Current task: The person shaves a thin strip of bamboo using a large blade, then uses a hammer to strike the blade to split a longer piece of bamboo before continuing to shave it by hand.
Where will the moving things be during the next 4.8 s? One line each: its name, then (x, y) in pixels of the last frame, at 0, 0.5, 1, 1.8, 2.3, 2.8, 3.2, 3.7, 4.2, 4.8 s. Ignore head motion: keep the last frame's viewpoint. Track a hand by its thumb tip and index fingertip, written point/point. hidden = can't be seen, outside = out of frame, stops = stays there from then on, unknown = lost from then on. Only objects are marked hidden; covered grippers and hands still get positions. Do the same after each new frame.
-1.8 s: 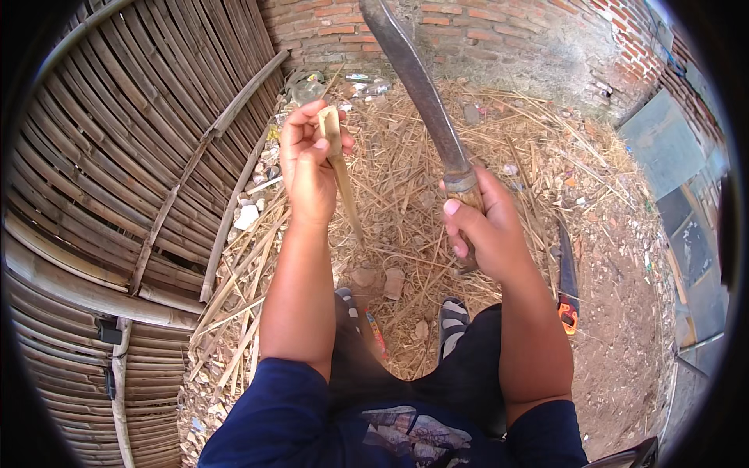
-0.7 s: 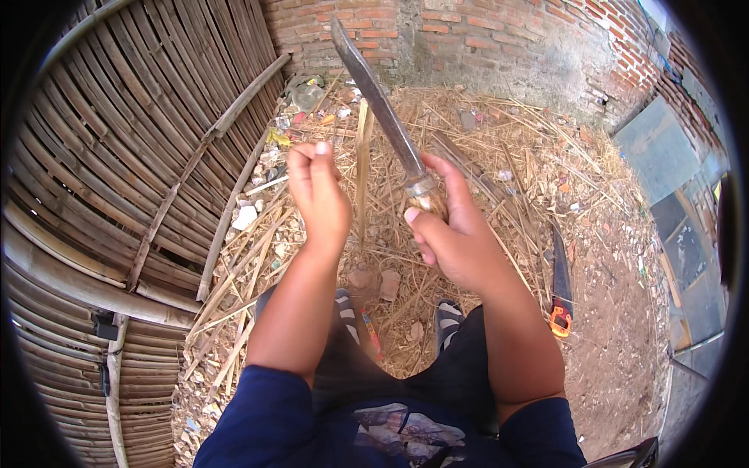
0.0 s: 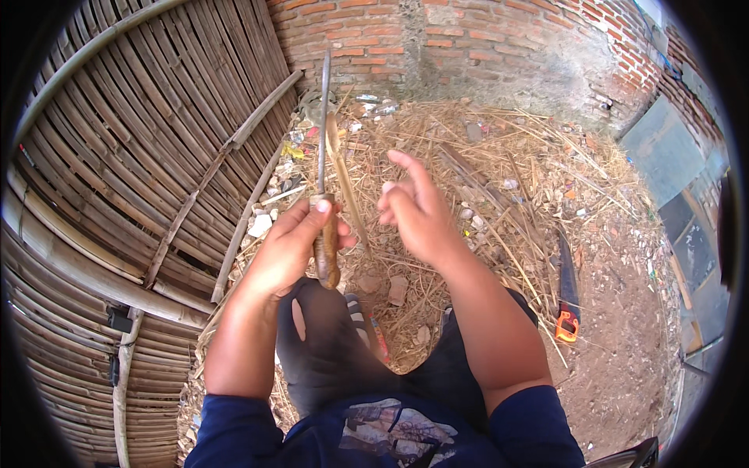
machete with wooden handle: (322, 170) (303, 185) (294, 191) (303, 195) (273, 181) (209, 175) (222, 147) (253, 173) (292, 189) (297, 196)
long bamboo strip: (344, 181) (338, 182) (349, 185) (350, 189) (354, 184) (325, 197) (333, 197) (332, 179) (331, 194) (334, 197)
hammer with dark handle: (479, 274) (479, 274) (479, 274) (479, 274) (479, 274) (479, 274) (496, 277) (538, 250) (445, 56) (401, 42)
left hand: (323, 201)/(340, 210) (278, 237)/(305, 244) (267, 248)/(299, 252) (275, 251)/(303, 258) (246, 236)/(274, 244) (200, 224)/(223, 222) (204, 220)/(226, 219) (241, 224)/(261, 229) (280, 238)/(298, 246) (281, 240)/(302, 252)
right hand: (378, 201)/(389, 162) (336, 187)/(343, 171) (348, 186)/(357, 182) (349, 188)/(357, 183) (491, 201)/(491, 205) (481, 291)/(488, 285) (477, 284)/(480, 287) (535, 271)/(536, 269) (508, 144)/(502, 84) (464, 129)/(456, 66)

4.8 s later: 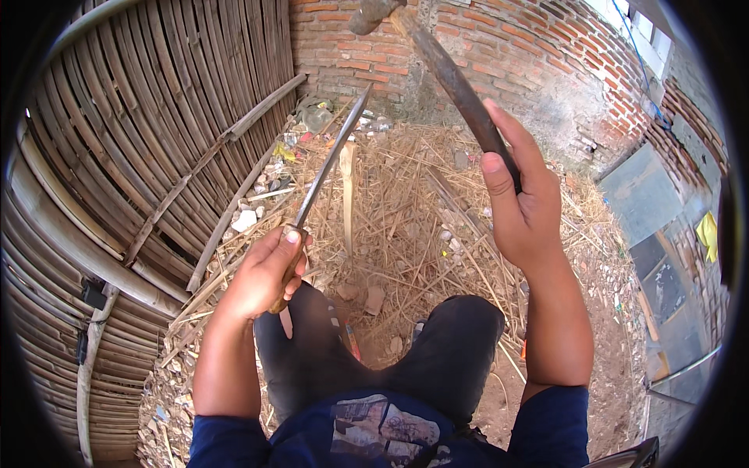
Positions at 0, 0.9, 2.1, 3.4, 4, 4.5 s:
machete with wooden handle: (314, 193) (318, 200) (294, 198) (290, 197) (292, 199) (301, 201)
long bamboo strip: (348, 199) (348, 205) (331, 205) (329, 205) (331, 207) (336, 209)
hammer with dark handle: (454, 84) (405, 148) (391, 208) (376, 135) (372, 145) (368, 152)
left hand: (294, 232)/(309, 247) (300, 240)/(314, 253) (278, 240)/(295, 252) (274, 241)/(291, 254) (277, 243)/(294, 257) (286, 240)/(304, 252)
right hand: (485, 158)/(484, 109) (442, 190)/(435, 150) (418, 234)/(408, 199) (416, 189)/(407, 146) (411, 201)/(404, 157) (403, 210)/(393, 169)

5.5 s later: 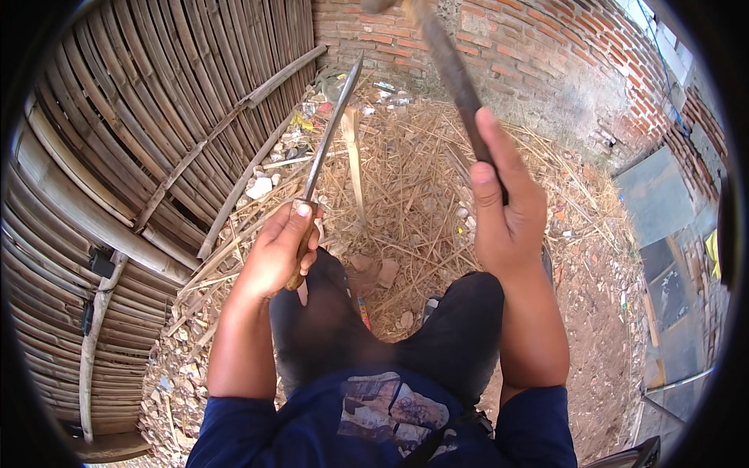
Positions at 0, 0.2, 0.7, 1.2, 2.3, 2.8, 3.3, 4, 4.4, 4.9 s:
machete with wooden handle: (318, 164) (325, 166) (331, 167) (334, 169) (334, 169) (339, 179) (367, 186) stops
long bamboo strip: (356, 170) (359, 169) (362, 172) (365, 169) (364, 170) (368, 171) (387, 174) stops
hammer with dark handle: (456, 82) (402, 114) (454, 74) (454, 74) (406, 120) (414, 124) (425, 142) (434, 132) (451, 128) (489, 93)
left hand: (304, 205)/(320, 219) (309, 203)/(324, 219) (315, 211)/(329, 225) (319, 212)/(331, 226) (317, 209)/(331, 224) (326, 218)/(339, 231) (352, 227)/(362, 238) (361, 221)/(372, 234) stops
right hand: (473, 165)/(479, 112) (441, 169)/(436, 124) (463, 159)/(467, 107) (475, 157)/(479, 104) (433, 170)/(425, 130) (434, 173)/(433, 138) (447, 182)/(448, 150) (453, 182)/(452, 149) (467, 175)/(469, 140) (490, 163)/(491, 128)

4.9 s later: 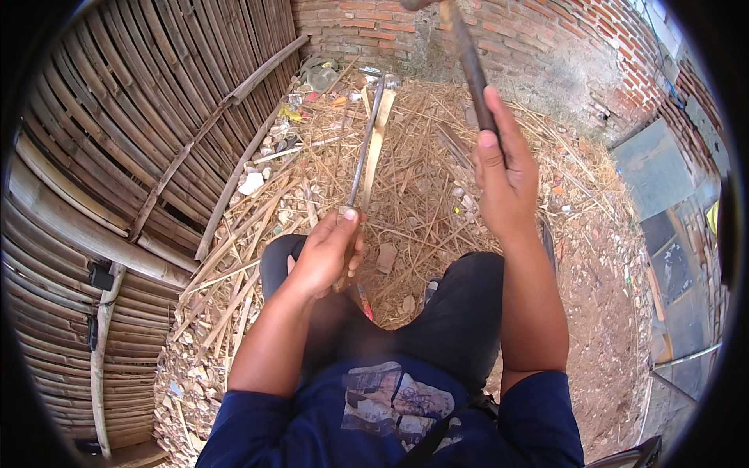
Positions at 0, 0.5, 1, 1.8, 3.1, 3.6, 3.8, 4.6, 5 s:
machete with wooden handle: (358, 173) (367, 175) (349, 165) (336, 146) (346, 162) (347, 166) (345, 162) (343, 171) (346, 172)
long bamboo strip: (373, 152) (380, 158) (388, 159) (379, 150) (387, 163) (385, 163) (385, 157) stops
hammer with dark handle: (470, 64) (451, 86) (473, 108) (448, 127) (484, 117) (461, 132) (469, 127) (435, 153) (422, 161)
left hand: (351, 211)/(363, 223) (356, 216)/(370, 227) (336, 210)/(316, 206) (306, 189)/(284, 182) (319, 203)/(298, 195) (315, 204)/(294, 196) (314, 201)/(292, 194) (310, 205)/(293, 199) (315, 205)/(297, 199)
right hand: (477, 138)/(476, 101) (469, 147)/(466, 112) (499, 157)/(488, 140) (478, 159)/(472, 131) (494, 172)/(496, 140) (484, 174)/(481, 145) (482, 175)/(482, 144) (457, 187)/(455, 160) (442, 199)/(441, 171)

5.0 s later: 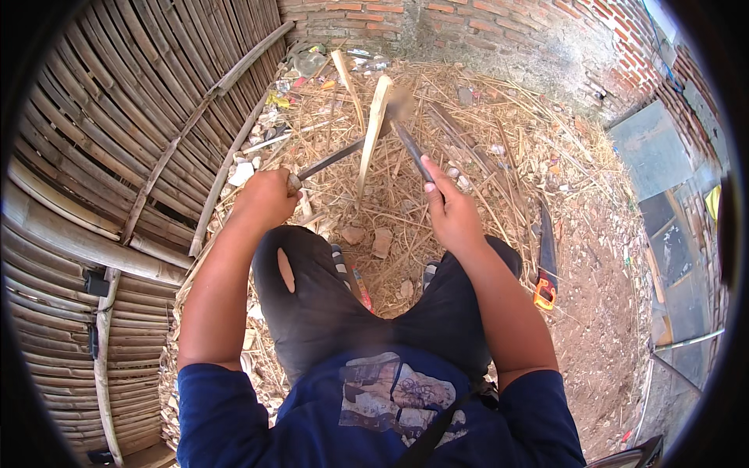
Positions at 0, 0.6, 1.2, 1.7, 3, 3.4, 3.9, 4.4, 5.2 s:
machete with wooden handle: (331, 159) (330, 166) (328, 164) (328, 166) (331, 162) (328, 176) (333, 172) (333, 175) (328, 188)
long bamboo strip: (370, 137) (367, 141) (366, 132) (366, 126) (368, 118) (361, 117) (359, 115) (367, 116) (351, 123)
hammer with dark handle: (410, 144) (404, 148) (399, 149) (417, 113) (410, 119) (386, 145) (386, 194) (380, 167) (373, 174)
left hand: (301, 196)/(282, 191) (301, 198)/(284, 194) (297, 200)/(288, 194) (300, 199)/(291, 195) (306, 189)/(300, 185) (303, 196)/(295, 193) (307, 197)/(299, 192) (306, 197)/(303, 195) (304, 204)/(300, 201)
right hand: (433, 183)/(430, 154) (426, 182)/(424, 153) (416, 180)/(413, 152) (428, 158)/(429, 129) (414, 153)/(414, 132) (394, 167)/(396, 149) (394, 205)/(394, 196) (388, 190)/(390, 173) (378, 191)/(381, 175)

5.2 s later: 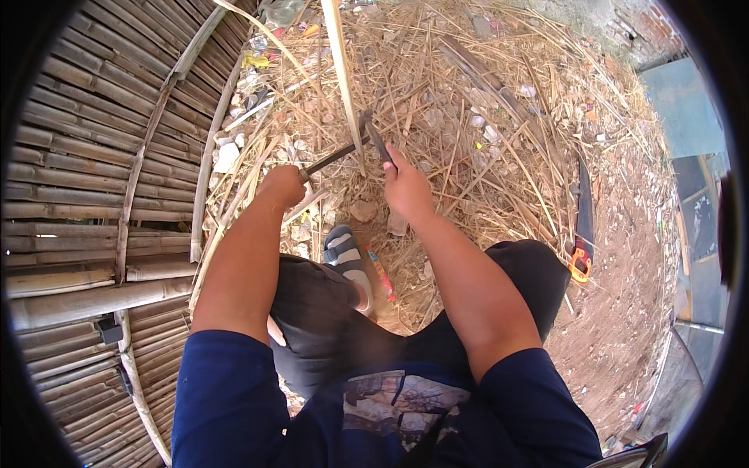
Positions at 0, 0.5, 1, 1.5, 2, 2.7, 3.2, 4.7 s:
machete with wooden handle: (326, 161) (333, 156) (333, 172) (339, 169) (338, 176) (337, 181) (339, 182) (341, 148)
long bamboo strip: (343, 76) (367, 76) (360, 72) (380, 66) (371, 67) (365, 72) (356, 73) (432, 70)
hammer with dark handle: (379, 143) (405, 102) (390, 122) (390, 180) (386, 192) (383, 165) (388, 167) (465, 158)
left hand: (299, 188)/(295, 183) (312, 185)/(302, 180) (309, 195)/(304, 191) (315, 192)/(313, 187) (312, 198)/(314, 193) (314, 202)/(314, 198) (318, 206)/(314, 202) (327, 180)/(311, 185)
right hand: (389, 165)/(391, 143) (406, 141)/(414, 118) (395, 148)/(399, 130) (397, 189)/(401, 178) (391, 193)/(393, 182) (386, 174)/(390, 160) (391, 180)/(396, 166) (386, 99)/(378, 101)

